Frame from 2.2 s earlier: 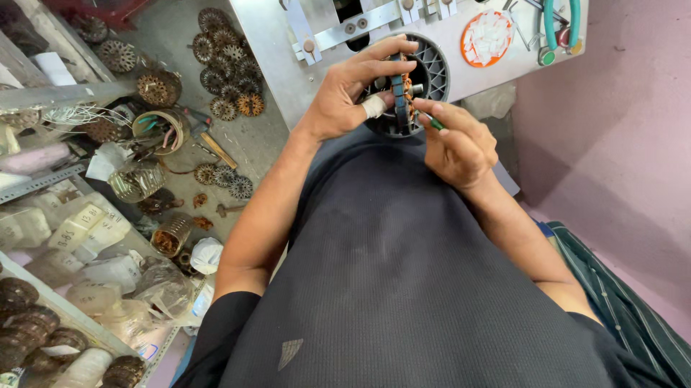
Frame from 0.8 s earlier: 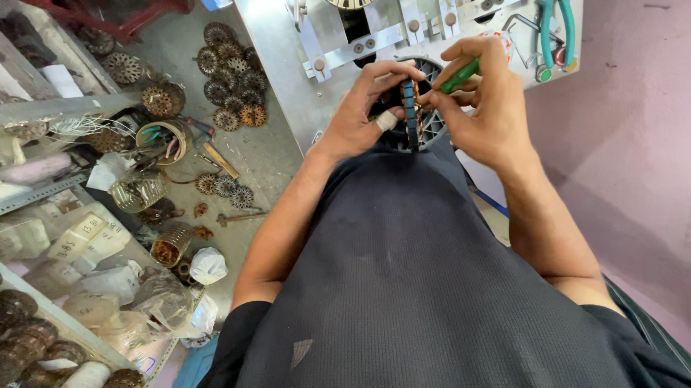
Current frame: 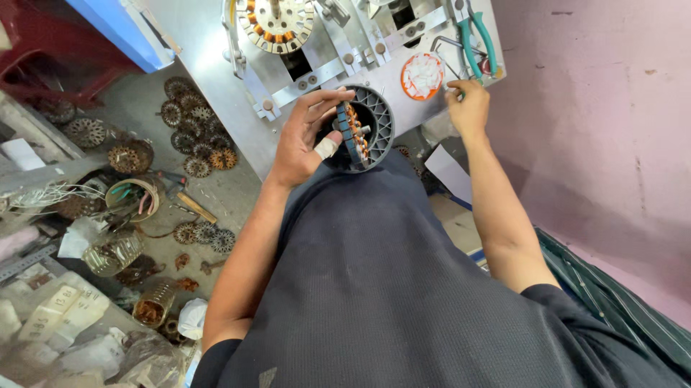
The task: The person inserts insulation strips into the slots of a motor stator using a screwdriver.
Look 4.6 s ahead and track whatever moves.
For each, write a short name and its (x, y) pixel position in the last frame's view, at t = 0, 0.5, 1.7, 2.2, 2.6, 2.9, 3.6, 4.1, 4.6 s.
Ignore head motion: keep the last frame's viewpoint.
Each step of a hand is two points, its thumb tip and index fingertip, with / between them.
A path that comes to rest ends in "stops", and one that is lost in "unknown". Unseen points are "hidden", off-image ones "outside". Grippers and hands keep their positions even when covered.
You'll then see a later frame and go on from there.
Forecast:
blue-rimmed stator with copper windings: (352, 134) (356, 134) (350, 139) (354, 146) (354, 147) (355, 150) (354, 152) (351, 150) (351, 141)
green-handled screwdriver: (459, 96) (469, 83) (401, 148) (386, 158) (379, 159) (394, 133) (393, 120) (396, 129) (407, 140)
left hand: (342, 136)/(337, 94) (335, 129)/(331, 109) (340, 148)/(339, 123) (349, 150)/(354, 122) (345, 145)/(354, 124) (344, 151)/(353, 122) (349, 157)/(355, 123) (350, 167)/(350, 118) (374, 174)/(348, 103)
right hand: (450, 90)/(452, 81) (456, 74)/(458, 71) (375, 140)/(376, 132) (364, 145)/(363, 140) (363, 149)/(359, 142) (368, 150)/(364, 138) (369, 149)/(370, 134) (380, 138)/(383, 111) (390, 144)/(424, 125)

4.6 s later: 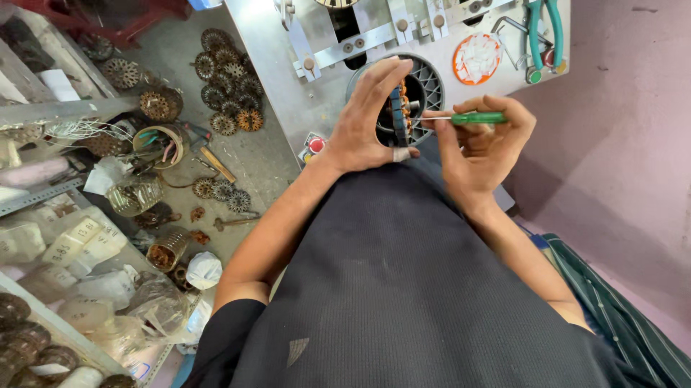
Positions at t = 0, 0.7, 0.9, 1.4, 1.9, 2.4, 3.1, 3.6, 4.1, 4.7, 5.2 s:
blue-rimmed stator with copper windings: (401, 111) (403, 112) (403, 110) (403, 107) (401, 109) (401, 106) (398, 102) (399, 94) (427, 89) (441, 70) (453, 75)
green-handled screwdriver: (464, 117) (436, 135) (437, 138) (438, 121) (455, 89) (459, 109) (432, 76) (439, 67) (547, 43) (525, 41) (528, 47)
left hand: (417, 151)/(406, 68) (392, 118)/(409, 85) (392, 117)/(409, 84) (391, 116)/(409, 83) (389, 109)/(407, 79) (387, 107)/(405, 72) (389, 107)/(402, 75) (391, 100)/(409, 71) (402, 90)/(421, 52) (410, 101)/(418, 67) (418, 93)/(430, 59)
right hand: (443, 121)/(487, 103) (423, 127)/(446, 145) (425, 125)/(447, 143) (421, 115)/(449, 134) (434, 94)/(472, 84) (427, 102)/(429, 102) (411, 108)/(415, 97) (412, 98)/(416, 87) (538, 35)/(538, 25) (517, 41)/(516, 32) (520, 45)/(522, 40)

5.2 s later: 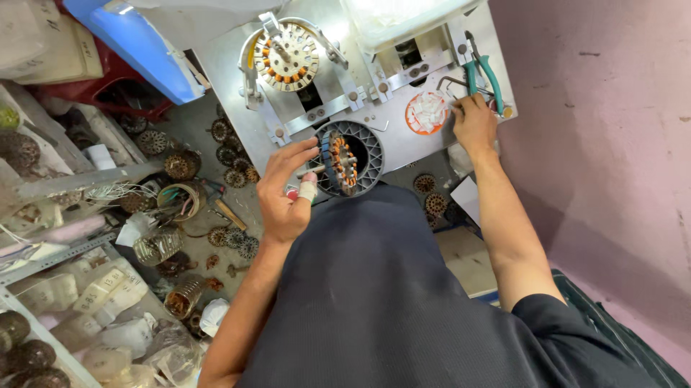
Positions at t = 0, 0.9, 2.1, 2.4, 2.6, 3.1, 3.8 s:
blue-rimmed stator with copper windings: (339, 162) (308, 179) (286, 162) (300, 175) (309, 176) (313, 179) (312, 182)
green-handled screwdriver: (452, 116) (435, 138) (330, 189) (341, 186) (337, 191) (331, 191) (338, 179)
white insulation strip: hidden hidden (305, 187) (316, 173) (313, 175) (311, 177) hidden
left hand: (312, 176)/(315, 151) (327, 186)/(328, 166) (291, 189)/(290, 182) (293, 181)/(291, 152) (303, 183)/(310, 154) (308, 183)/(312, 162) (307, 181)/(310, 164)
right hand: (456, 110)/(457, 106) (411, 132)/(421, 131) (316, 184)/(317, 178) (324, 178)/(324, 169) (320, 180)/(317, 173) (318, 181)/(315, 176) (323, 183)/(321, 175)

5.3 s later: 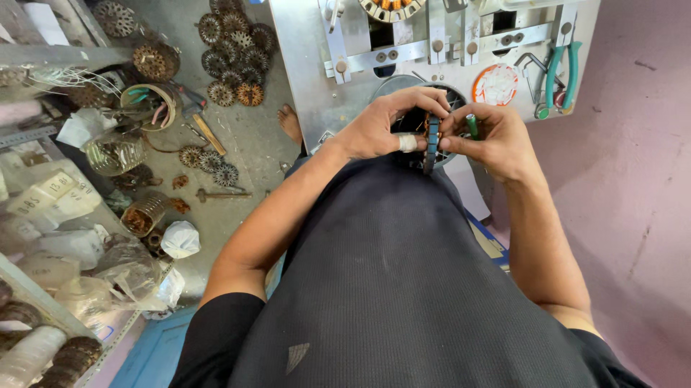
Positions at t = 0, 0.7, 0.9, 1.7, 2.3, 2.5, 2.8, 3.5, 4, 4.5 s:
blue-rimmed stator with copper windings: (432, 140) (433, 139) (433, 138) (435, 142) (437, 136) (435, 135) (438, 142) (432, 147) (457, 155) (482, 134)
green-handled screwdriver: (472, 127) (468, 133) (490, 120) (488, 139) (479, 148) (494, 145) (477, 133) (463, 135) (506, 197) (519, 184)
left hand: (422, 149)/(442, 116) (421, 152)/(443, 119) (418, 150)/(443, 116) (420, 148)/(442, 117) (439, 171)/(447, 115) (433, 166)/(447, 115) (425, 144)/(450, 115) (419, 153)/(443, 117) (464, 138)/(473, 130) (481, 121)/(496, 117)
right hand: (442, 145)/(446, 128) (441, 141)/(448, 124) (477, 128)/(494, 95) (469, 137)/(509, 133) (465, 144)/(502, 146) (474, 144)/(510, 141) (450, 139)/(459, 131) (446, 146)/(453, 134) (489, 178)/(540, 197) (497, 172)/(560, 184)

